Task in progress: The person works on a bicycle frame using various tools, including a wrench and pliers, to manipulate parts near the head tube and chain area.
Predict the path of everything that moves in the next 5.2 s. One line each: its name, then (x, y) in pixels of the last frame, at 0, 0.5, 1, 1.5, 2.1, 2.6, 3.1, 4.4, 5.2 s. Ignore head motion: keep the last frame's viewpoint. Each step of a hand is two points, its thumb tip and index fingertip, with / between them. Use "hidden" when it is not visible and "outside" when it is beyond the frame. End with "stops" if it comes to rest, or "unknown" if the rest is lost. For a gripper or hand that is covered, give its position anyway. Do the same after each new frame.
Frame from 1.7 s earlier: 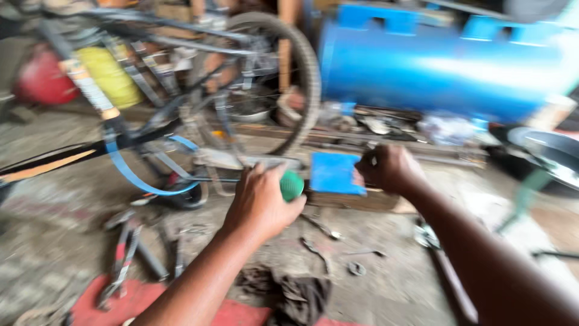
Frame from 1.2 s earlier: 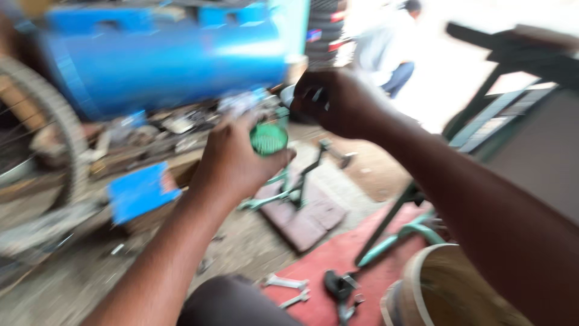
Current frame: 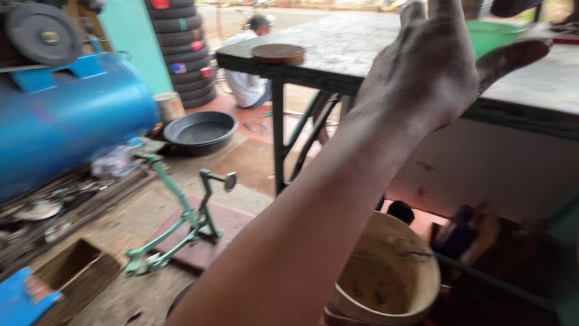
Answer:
left hand: (519, 56)/outside (169, 212)/(120, 179) outside unknown

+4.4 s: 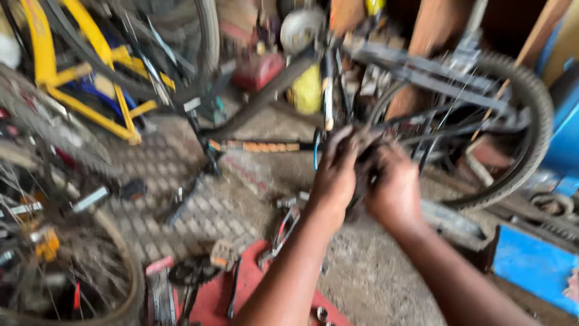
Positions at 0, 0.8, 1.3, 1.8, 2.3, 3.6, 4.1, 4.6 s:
dark greasy rag: (364, 168) (372, 258) (382, 256) (382, 256) (382, 256) hidden hidden hidden
metal bottom bracket cup: (321, 314) (316, 264) (314, 245) (424, 214) (553, 261) hidden hidden hidden
metal bottom bracket cup: outside outside (380, 293) (429, 262) outside hidden hidden hidden
left hand: (351, 145)/(352, 133) outside (320, 266)/(314, 254) (424, 242)/(418, 228) (526, 276)/(528, 270) (302, 81)/(297, 68) (303, 91)/(300, 89) (307, 85)/(301, 85)
right hand: (367, 167)/(371, 164) (373, 242)/(373, 236) (334, 316)/(330, 311) (425, 283)/(421, 273) outside (366, 62)/(375, 59) (385, 57)/(399, 50) (363, 45)/(383, 49)

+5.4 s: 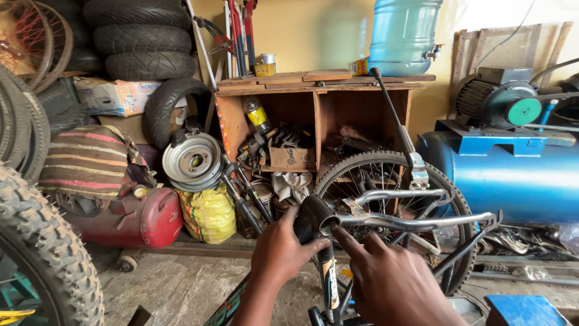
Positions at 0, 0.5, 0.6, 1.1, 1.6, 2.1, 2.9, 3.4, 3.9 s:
metal bottom bracket cup: hidden (352, 274) (355, 256) (328, 230) (328, 227) (325, 227) stops
left hand: (327, 244)/(303, 216) (327, 245)/(298, 213) (326, 244)/(299, 210) (306, 223)/(299, 213) (297, 219)/(303, 213) (296, 220)/(301, 214) (300, 225)/(294, 212) (299, 226)/(294, 213) (311, 231)/(301, 226)
right hand: (365, 272)/(344, 234) (344, 282)/(342, 250) (334, 262)/(339, 234) (318, 241)/(341, 228) (318, 235)/(339, 223) (316, 237)/(337, 224) (317, 237)/(336, 224) (317, 236)/(335, 222) (317, 244)/(319, 222)

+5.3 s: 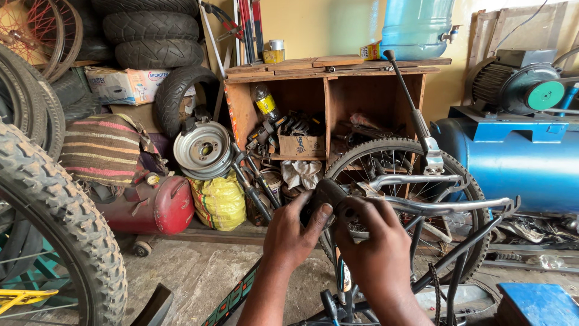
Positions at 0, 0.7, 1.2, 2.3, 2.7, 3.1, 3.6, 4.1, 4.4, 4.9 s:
left hand: (329, 208)/(315, 199) (323, 203)/(308, 193) (321, 201)/(317, 199) (320, 202)/(317, 200) (318, 204)/(315, 201) (318, 202)/(312, 198) (320, 203)/(306, 192) (319, 203)/(305, 194) (319, 203)/(312, 198) (317, 203)/(316, 204)
right hand: (341, 221)/(350, 200) (338, 221)/(358, 204) (335, 220)/(353, 205) (336, 223)/(352, 210) (336, 225)/(357, 199) (333, 222)/(360, 204) (337, 220)/(361, 206) (342, 221)/(344, 215) (335, 220)/(365, 199) (337, 221)/(360, 207)

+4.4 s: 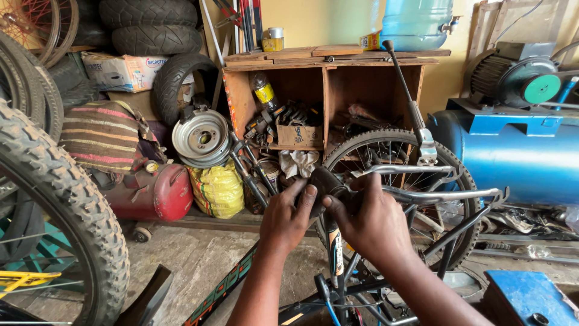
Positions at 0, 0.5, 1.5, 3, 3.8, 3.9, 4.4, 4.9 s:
right hand: (329, 205)/(358, 185) (331, 206)/(353, 193) (329, 207)/(344, 193) (333, 198)/(359, 187) (331, 208)/(350, 195) (332, 203)/(359, 193) (335, 207)/(342, 192) (330, 204)/(344, 194)

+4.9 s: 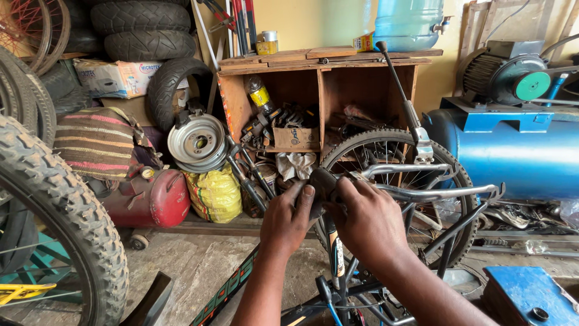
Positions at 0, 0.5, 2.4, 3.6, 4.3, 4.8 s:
large flat open-ended wrench: hidden hidden outside outside outside (364, 267)
left hand: (310, 189)/(299, 182) (335, 199)/(315, 188) (330, 203)/(304, 199) (337, 199)/(307, 183) (338, 204)/(305, 189) (345, 215)/(303, 181)
right hand: (328, 208)/(342, 197) (331, 231)/(335, 224) outside outside outside (370, 281)/(362, 281)

